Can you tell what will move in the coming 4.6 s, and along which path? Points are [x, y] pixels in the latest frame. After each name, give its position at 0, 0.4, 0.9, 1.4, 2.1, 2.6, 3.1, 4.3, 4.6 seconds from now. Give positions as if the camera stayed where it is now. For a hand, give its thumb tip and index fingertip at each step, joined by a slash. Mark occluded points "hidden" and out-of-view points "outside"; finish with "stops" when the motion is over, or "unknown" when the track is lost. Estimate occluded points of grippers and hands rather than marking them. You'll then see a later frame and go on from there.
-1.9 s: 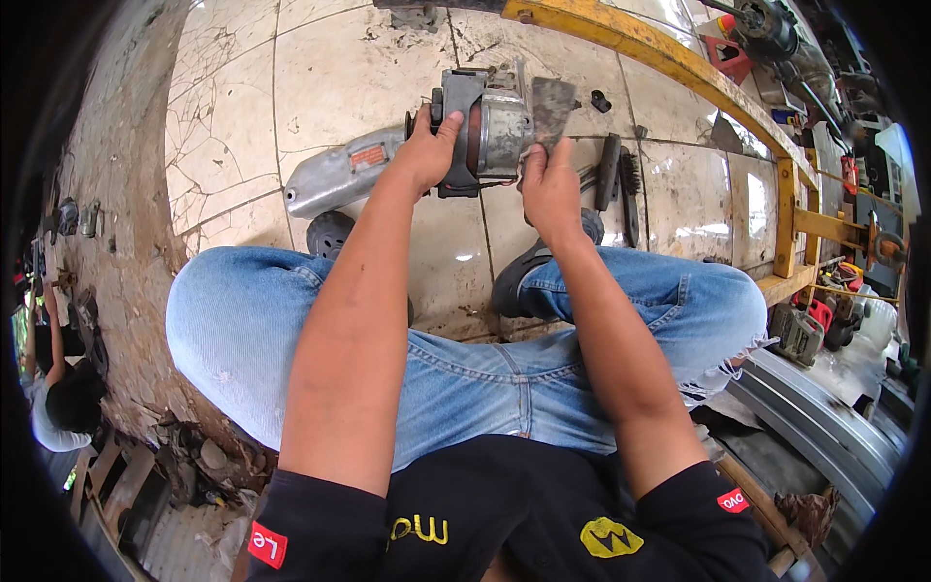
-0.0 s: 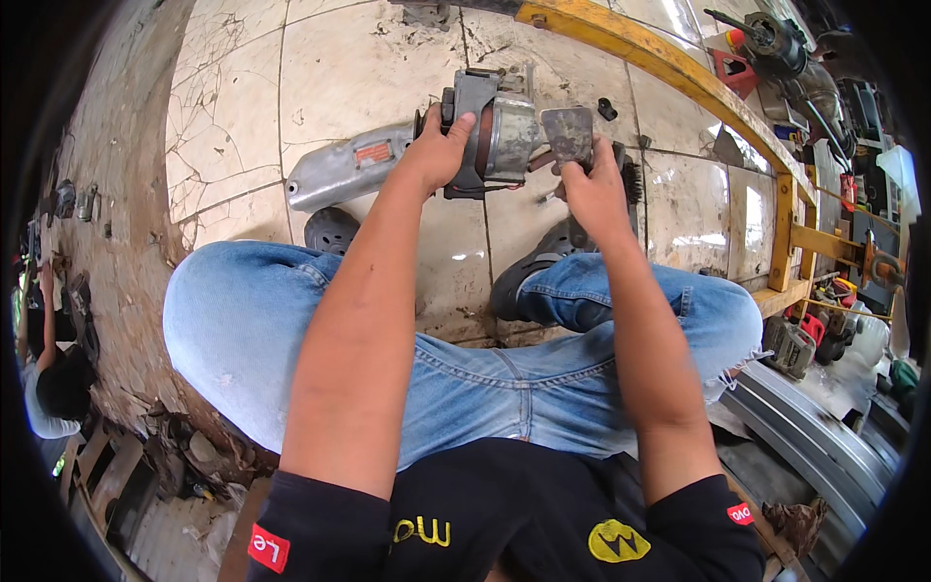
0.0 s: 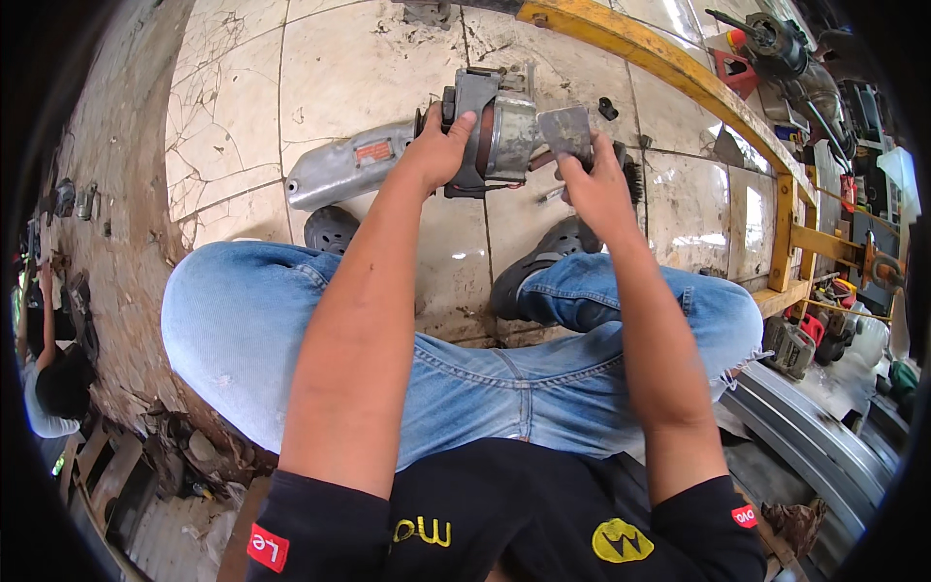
flat metal scraper: [569, 138] [546, 138] [540, 138] [535, 137] [537, 135] [536, 136] [530, 137] stops
right hand: [561, 152]/[572, 145] [533, 150]/[559, 140] [527, 153]/[553, 141] [521, 154]/[548, 144] [522, 155]/[549, 146] [523, 151]/[547, 140] [521, 157]/[541, 138] [520, 152]/[544, 144] [520, 155]/[545, 145]

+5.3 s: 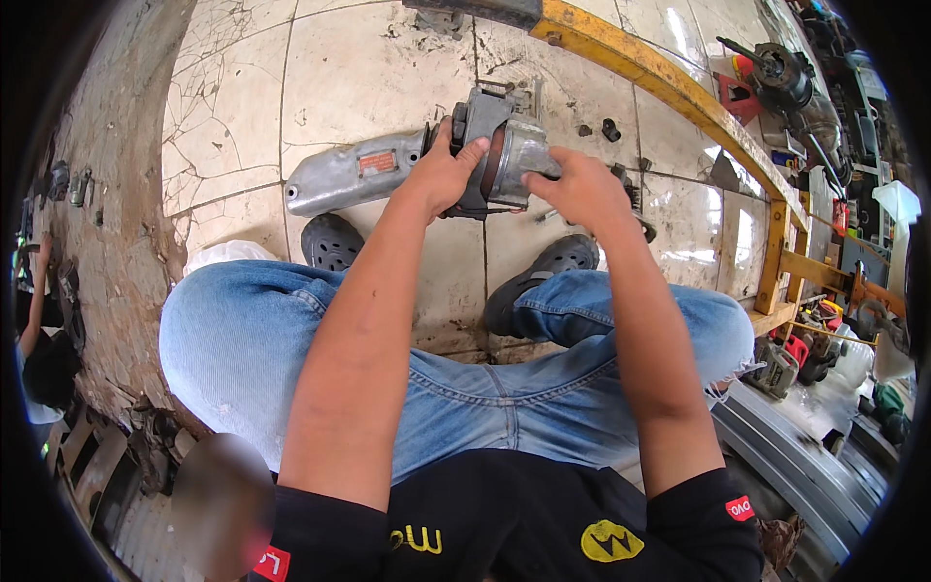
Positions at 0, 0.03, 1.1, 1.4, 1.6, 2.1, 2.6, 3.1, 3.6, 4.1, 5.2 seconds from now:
flat metal scraper: [543, 163] [549, 162] [537, 140] [549, 162] [560, 173] [538, 187] [538, 180] [539, 178] [536, 177] [531, 188] [532, 186]
left hand: [486, 137]/[443, 126] [487, 137]/[443, 126] [472, 186]/[418, 126] [474, 154]/[433, 118] [488, 147]/[446, 116] [485, 140]/[445, 117] [486, 137]/[454, 121] stops
right hand: [529, 178]/[552, 164] [532, 178]/[555, 165] [517, 160]/[542, 141] [522, 166]/[540, 172] [540, 177]/[563, 171] [522, 211]/[530, 179] [522, 199]/[530, 171] [522, 200]/[529, 171] [518, 197]/[526, 169] [516, 207]/[522, 174] [514, 205]/[520, 175]

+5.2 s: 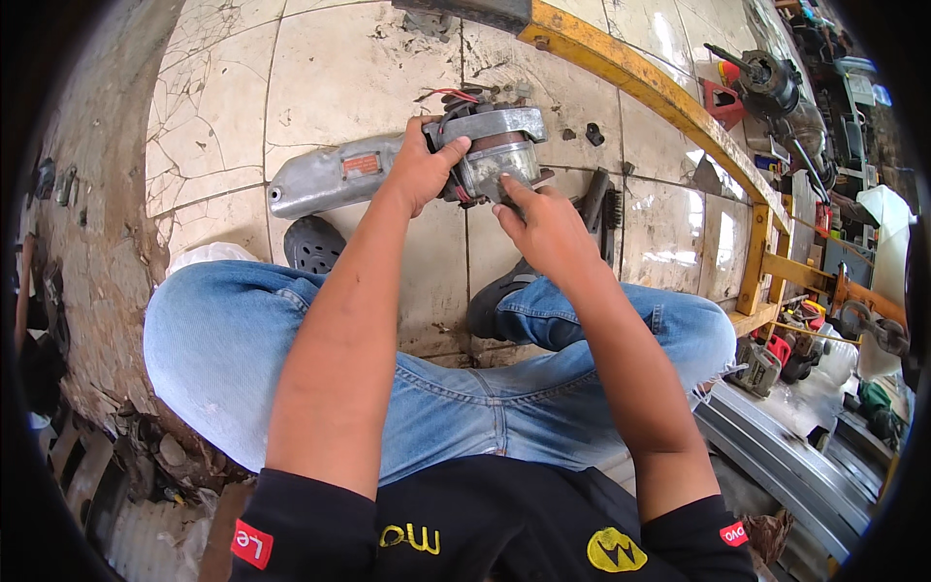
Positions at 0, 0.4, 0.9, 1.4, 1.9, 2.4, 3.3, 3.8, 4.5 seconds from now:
flat metal scraper: [518, 188] [522, 183] [533, 172] [531, 168] [529, 163] stops
right hand: [500, 207]/[506, 177] [506, 203]/[512, 174] [520, 190]/[522, 167] [519, 188]/[520, 168] [512, 180]/[515, 163] [514, 178]/[519, 159] [519, 178]/[520, 162] [512, 173]/[515, 159] [511, 176]/[514, 159]

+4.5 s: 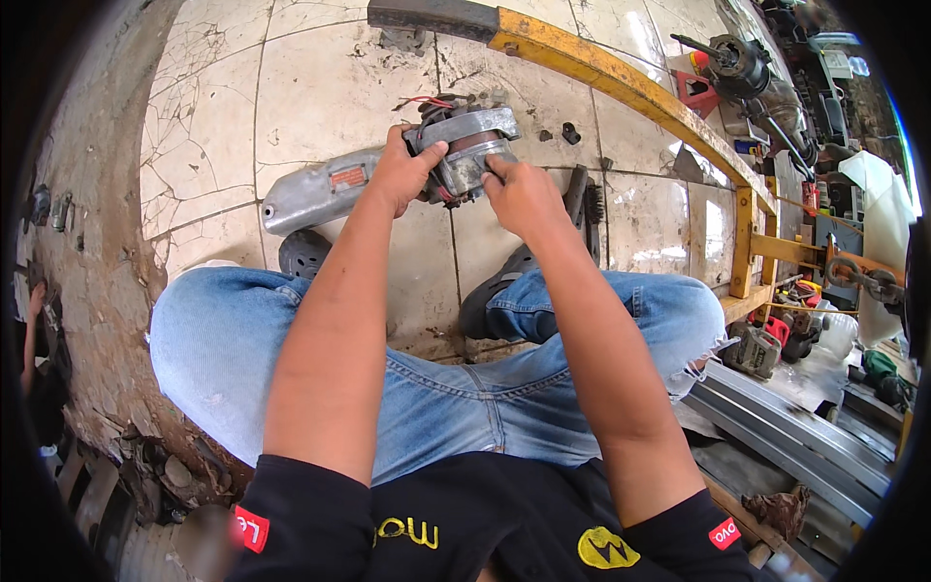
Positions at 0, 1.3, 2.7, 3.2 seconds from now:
flat metal scraper: [502, 162] [511, 172] [509, 172] [510, 183]
right hand: [488, 178]/[490, 163] [498, 192]/[500, 171] [496, 197]/[498, 175] [496, 200]/[498, 181]

